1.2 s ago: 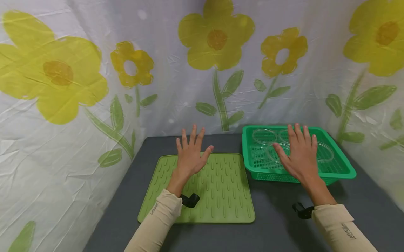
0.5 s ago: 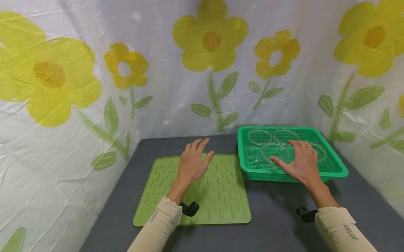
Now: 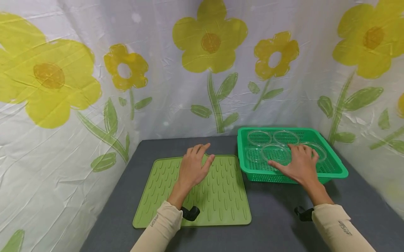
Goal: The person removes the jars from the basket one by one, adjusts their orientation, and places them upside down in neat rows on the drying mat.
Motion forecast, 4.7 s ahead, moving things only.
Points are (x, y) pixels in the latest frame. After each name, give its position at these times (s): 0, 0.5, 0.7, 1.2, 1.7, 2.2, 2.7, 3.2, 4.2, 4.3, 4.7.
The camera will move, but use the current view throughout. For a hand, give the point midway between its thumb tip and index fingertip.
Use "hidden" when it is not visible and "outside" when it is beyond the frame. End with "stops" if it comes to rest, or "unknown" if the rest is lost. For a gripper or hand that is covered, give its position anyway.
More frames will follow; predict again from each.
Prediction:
clear plastic jar: (273, 160) (273, 160) (273, 160) (274, 160) (274, 156) (274, 152) (267, 147) (240, 152) (227, 158) stops
left hand: (208, 150) (207, 153) (208, 154) (211, 154) (208, 154) (209, 154) (214, 151) (225, 151) (217, 155) stops
right hand: (275, 153) (273, 153) (272, 153) (273, 153) (274, 149) (275, 145) (265, 141) (238, 147) (227, 149) stops

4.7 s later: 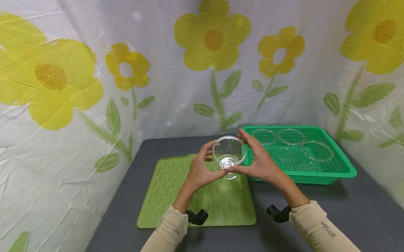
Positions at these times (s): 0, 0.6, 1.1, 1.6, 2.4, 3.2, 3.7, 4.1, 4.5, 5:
clear plastic jar: (229, 157) (225, 154) (225, 155) (225, 156) (225, 161) (225, 161) (224, 158) (222, 156) stops
left hand: (219, 155) (213, 154) (213, 154) (210, 155) (218, 156) (212, 156) (206, 153) (200, 151) stops
right hand: (231, 149) (231, 155) (228, 156) (227, 157) (227, 163) (228, 162) (235, 156) (237, 154) stops

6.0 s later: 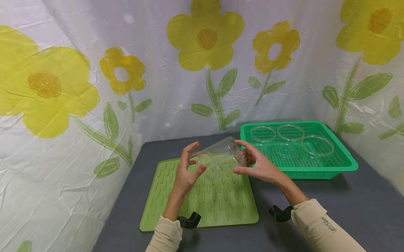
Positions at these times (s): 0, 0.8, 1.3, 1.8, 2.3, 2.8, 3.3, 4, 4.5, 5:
clear plastic jar: (221, 158) (221, 164) (208, 162) (205, 163) (203, 164) (199, 164) (190, 161) (173, 163) (170, 165) (170, 165)
left hand: (199, 153) (213, 165) (202, 162) (198, 163) (196, 164) (190, 164) (166, 175) (154, 190) stops
right hand: (230, 154) (219, 164) (219, 161) (211, 158) (201, 160) (197, 159) (187, 155) (170, 154) (166, 156) (171, 154)

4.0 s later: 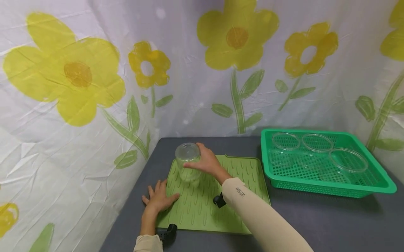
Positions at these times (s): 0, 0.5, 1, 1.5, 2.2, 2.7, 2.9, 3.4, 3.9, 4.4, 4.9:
right hand: (187, 153) (183, 154) (189, 152) (208, 145) (247, 140) (288, 141) (309, 142) (349, 152) (350, 164) (345, 160) (349, 160)

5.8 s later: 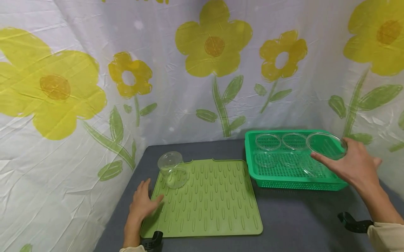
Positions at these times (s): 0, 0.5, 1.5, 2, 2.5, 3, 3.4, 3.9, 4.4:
wide clear plastic jar: (321, 155) (303, 150) (265, 155) (243, 161) (234, 164) (232, 165) (228, 167) (229, 168) (231, 169)
left hand: (153, 185) (161, 163) (209, 158) (222, 161) (225, 164) (223, 165) (218, 167) stops
right hand: (325, 144) (305, 141) (262, 146) (239, 154) (231, 160) (229, 160) (234, 162) (233, 168) (234, 169)

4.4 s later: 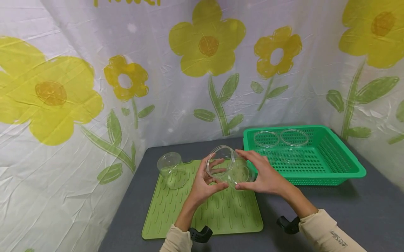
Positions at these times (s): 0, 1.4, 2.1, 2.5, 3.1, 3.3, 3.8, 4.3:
left hand: (217, 167) (220, 167) (218, 167) (212, 167) (207, 167) stops
right hand: (232, 168) (233, 172) (233, 170) (239, 166) stops

